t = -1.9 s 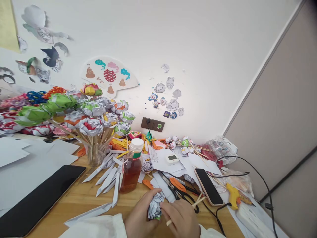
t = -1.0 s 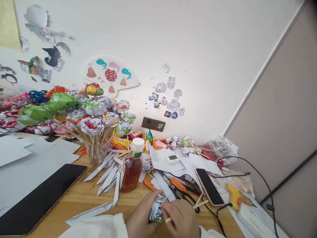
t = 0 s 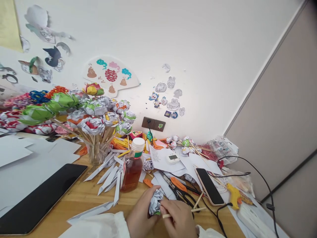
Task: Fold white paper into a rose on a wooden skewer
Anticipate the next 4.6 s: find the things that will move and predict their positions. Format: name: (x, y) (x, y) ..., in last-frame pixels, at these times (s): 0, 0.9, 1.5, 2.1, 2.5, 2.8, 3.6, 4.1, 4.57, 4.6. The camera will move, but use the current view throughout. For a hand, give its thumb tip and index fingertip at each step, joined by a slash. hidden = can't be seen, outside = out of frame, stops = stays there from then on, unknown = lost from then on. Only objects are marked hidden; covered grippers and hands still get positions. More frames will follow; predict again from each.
right hand: (164, 208)/(159, 207) (163, 208)/(160, 213) (167, 211)/(159, 213) (163, 213)/(161, 211) (167, 207)/(163, 204) (168, 205)/(162, 204) (167, 206)/(163, 206) (167, 203)/(165, 205) stops

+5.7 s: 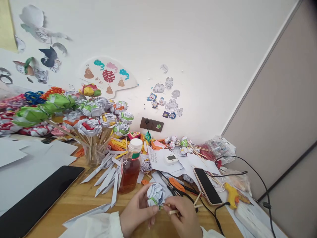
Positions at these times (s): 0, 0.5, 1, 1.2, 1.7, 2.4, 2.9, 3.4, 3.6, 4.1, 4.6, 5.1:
white and green paper rose: (156, 196) (159, 205) (158, 203) (158, 202) (157, 202) (155, 205) stops
wooden skewer: (186, 209) (187, 208) (186, 210) (186, 210) (185, 212) (188, 210) (185, 213) (185, 215) stops
left hand: (161, 207)/(158, 186) (162, 212)/(162, 202) (161, 210)/(161, 198) (160, 210)/(161, 192) (160, 214)/(161, 197) (162, 223)/(157, 193) (157, 219)/(161, 193) (157, 217)/(160, 193) (156, 216)/(159, 192) (152, 217)/(159, 192) (152, 216)/(158, 191) (149, 219)/(159, 192)
right hand: (167, 207)/(164, 210) (170, 208)/(166, 205) (168, 215)/(162, 210) (168, 211)/(164, 210) (171, 216)/(162, 211) (167, 206)/(165, 203) (164, 211)/(160, 206) (165, 209)/(161, 209) (165, 209)/(161, 207) (165, 209)/(162, 209) (165, 209)/(161, 208) (163, 208)/(161, 205)

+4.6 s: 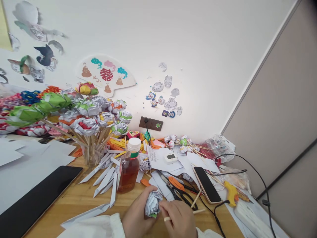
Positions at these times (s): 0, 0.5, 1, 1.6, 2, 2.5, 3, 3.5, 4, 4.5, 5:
left hand: (152, 215)/(158, 191) (148, 218)/(158, 192) (148, 218)/(157, 191) (147, 219)/(157, 191) (148, 217)/(157, 190) (152, 214)/(158, 190) (160, 212)/(157, 185) (150, 212)/(159, 188) (145, 214)/(161, 189) stops
right hand: (164, 209)/(160, 207) (162, 208)/(160, 204) (164, 209)/(161, 209) (164, 207)/(159, 202) (164, 207)/(161, 206) (163, 207)/(160, 199) (170, 204)/(165, 199) (164, 203)/(162, 203) (166, 201)/(165, 201) (167, 203)/(163, 199) (166, 202)/(164, 198)

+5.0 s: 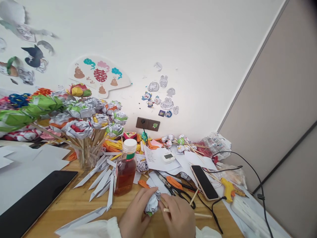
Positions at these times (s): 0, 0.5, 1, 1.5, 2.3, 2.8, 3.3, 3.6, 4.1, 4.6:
left hand: (143, 214)/(158, 190) (142, 217)/(160, 190) (143, 215)/(159, 189) (150, 212)/(155, 186) (143, 219)/(156, 192) stops
right hand: (164, 202)/(162, 198) (166, 203)/(161, 199) (164, 201)/(161, 199) (169, 200)/(164, 195) (162, 206)/(159, 207) (161, 206)/(158, 207) (160, 206)/(158, 209) (160, 207)/(159, 210) (161, 205)/(159, 207) (159, 205)/(158, 202)

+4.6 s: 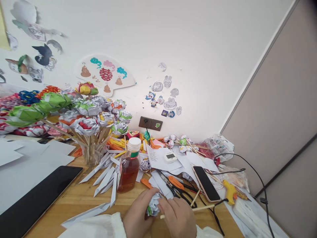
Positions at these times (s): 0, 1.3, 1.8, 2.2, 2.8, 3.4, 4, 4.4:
right hand: (162, 203)/(160, 201) (163, 204)/(161, 205) (162, 204)/(161, 202) (163, 205)/(160, 201) (163, 203)/(161, 203) (163, 205)/(160, 203) (162, 205)/(161, 204) (161, 207)/(160, 207)

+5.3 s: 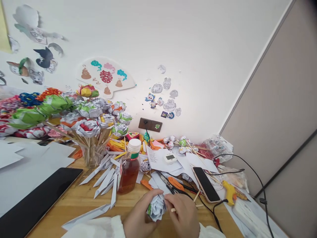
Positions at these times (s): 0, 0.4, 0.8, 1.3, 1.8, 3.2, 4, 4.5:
white and green paper rose: (156, 208) (155, 209) (155, 209) (156, 209) (157, 209) (155, 206) (154, 201) (156, 209)
left hand: (152, 220)/(162, 193) (151, 220)/(163, 196) (151, 220)/(163, 196) (150, 219)/(164, 195) (148, 221)/(163, 196) (146, 218)/(161, 193) (152, 212)/(156, 186) (154, 221)/(163, 196)
right hand: (169, 202)/(164, 201) (167, 203)/(164, 202) (166, 202)/(164, 200) (168, 201)/(164, 201) (169, 201)/(164, 197) (168, 200)/(163, 193) (168, 198)/(165, 198) (167, 199)/(164, 200)

